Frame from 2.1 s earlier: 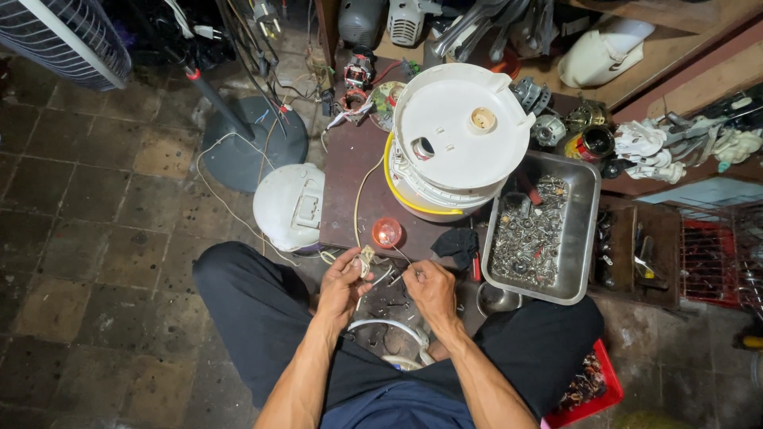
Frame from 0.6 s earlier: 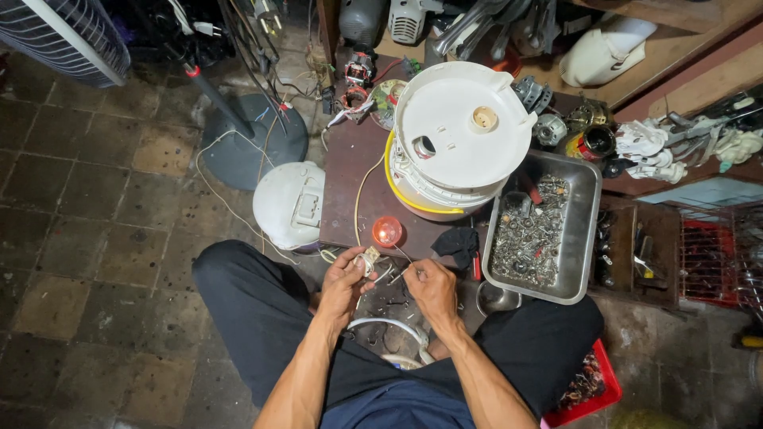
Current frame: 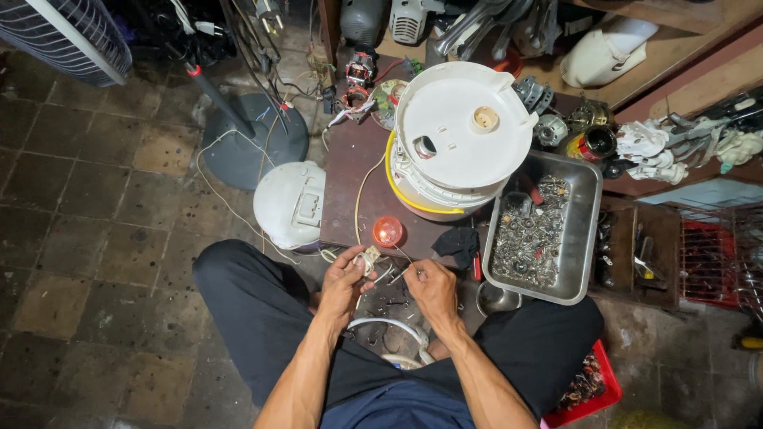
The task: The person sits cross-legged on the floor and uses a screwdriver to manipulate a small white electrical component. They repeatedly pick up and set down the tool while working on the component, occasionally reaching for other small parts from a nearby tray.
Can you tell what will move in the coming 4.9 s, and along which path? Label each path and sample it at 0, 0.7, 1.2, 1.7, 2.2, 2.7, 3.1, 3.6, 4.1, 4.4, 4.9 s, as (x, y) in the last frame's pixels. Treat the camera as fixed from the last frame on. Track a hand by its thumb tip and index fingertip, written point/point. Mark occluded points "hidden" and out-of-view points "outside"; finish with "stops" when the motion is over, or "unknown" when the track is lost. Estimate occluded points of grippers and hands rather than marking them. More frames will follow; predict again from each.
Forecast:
small white electrical component: (368, 259) (360, 252) (423, 124) (443, 136) (440, 136) (443, 136) (446, 135) (447, 136) (444, 138) (445, 140) (438, 109)
left hand: (362, 259)/(363, 248) (360, 257)/(356, 245) (417, 126)/(425, 110) (428, 148)/(426, 150) (431, 151)/(425, 145) (430, 151)/(424, 153) (431, 146)/(428, 152) (434, 141)/(429, 150) (429, 148)/(427, 150) (433, 152)/(431, 146) (445, 126)/(441, 100)

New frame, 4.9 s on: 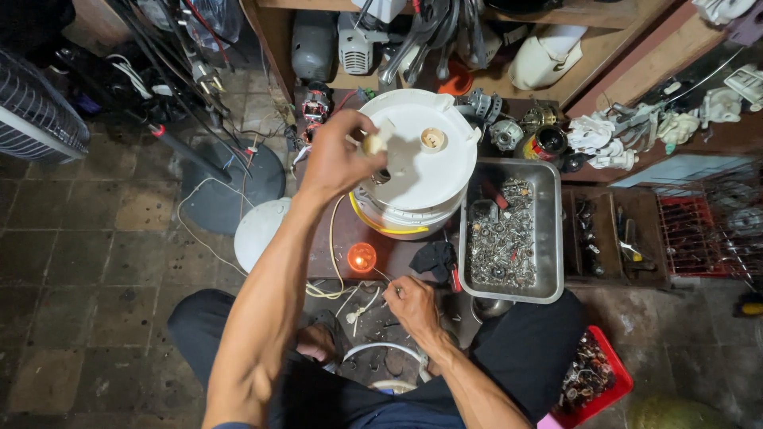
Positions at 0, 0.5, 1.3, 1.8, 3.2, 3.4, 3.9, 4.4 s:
small white electrical component: (377, 139) (293, 255) (321, 287) (323, 286) (331, 285) stops
left hand: (386, 154)/(377, 131) (282, 261)/(292, 238) (316, 283)/(321, 275) (320, 280)/(324, 276) (328, 280)/(333, 277) stops

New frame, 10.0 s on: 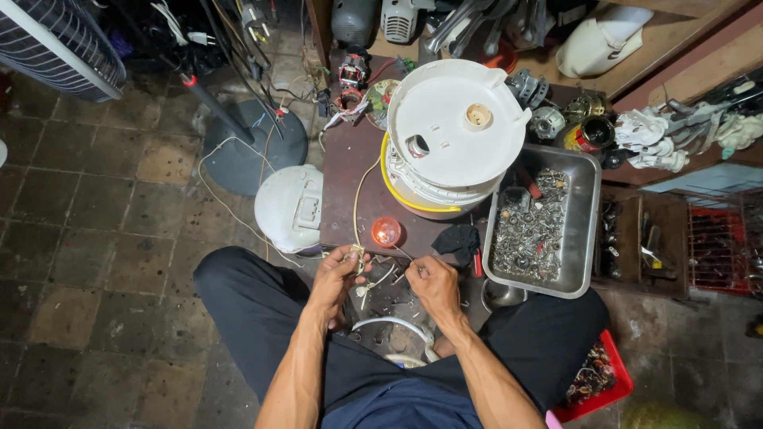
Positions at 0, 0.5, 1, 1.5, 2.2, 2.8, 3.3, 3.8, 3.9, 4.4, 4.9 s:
thin metal rod tool: (404, 253) (405, 252) (405, 252) (405, 252) (394, 261) stops

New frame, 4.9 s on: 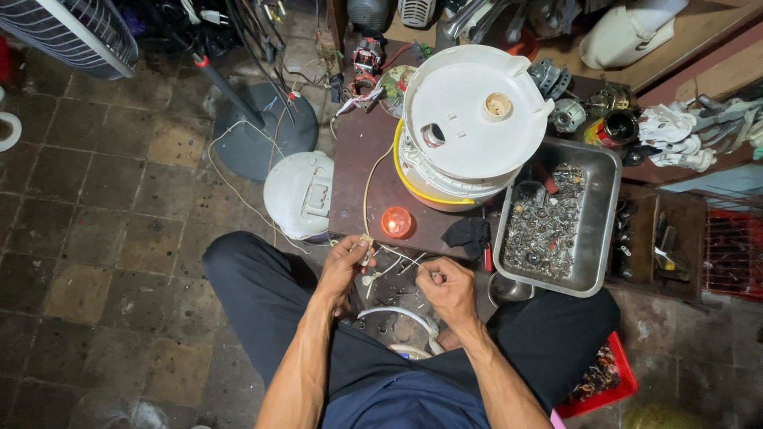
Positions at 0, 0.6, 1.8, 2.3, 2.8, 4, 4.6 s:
thin metal rod tool: (402, 256) (401, 256) (402, 255) (402, 256) (402, 255) (431, 239) (431, 236)
right hand: (423, 270)/(421, 273) (423, 271)/(421, 275) (423, 271)/(421, 274) (423, 272)/(421, 274) (423, 272)/(421, 274) (439, 254)/(439, 256) (434, 248)/(442, 236)

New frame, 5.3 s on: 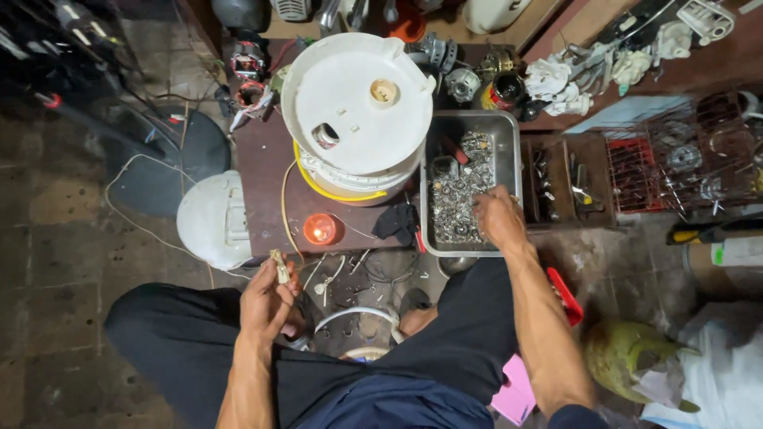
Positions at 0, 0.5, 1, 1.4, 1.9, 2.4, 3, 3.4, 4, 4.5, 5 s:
small white electrical component: (280, 267) (281, 269) (283, 268) (282, 268) (292, 271) (351, 284) stops
left hand: (272, 262)/(283, 256) (275, 264)/(285, 260) (276, 263)/(287, 261) (275, 263)/(285, 261) (286, 264)/(298, 261) (346, 277)/(359, 274) (345, 284)/(358, 279) stops
right hand: (475, 201)/(477, 202) (492, 235)/(473, 229) (458, 200)/(460, 194) (472, 204)/(462, 208) (471, 200)/(468, 199) (364, 282)/(360, 275) (366, 280)/(361, 278) (364, 279)/(362, 276) (363, 277)/(362, 280) (361, 280)/(358, 276) (364, 282)/(361, 284)

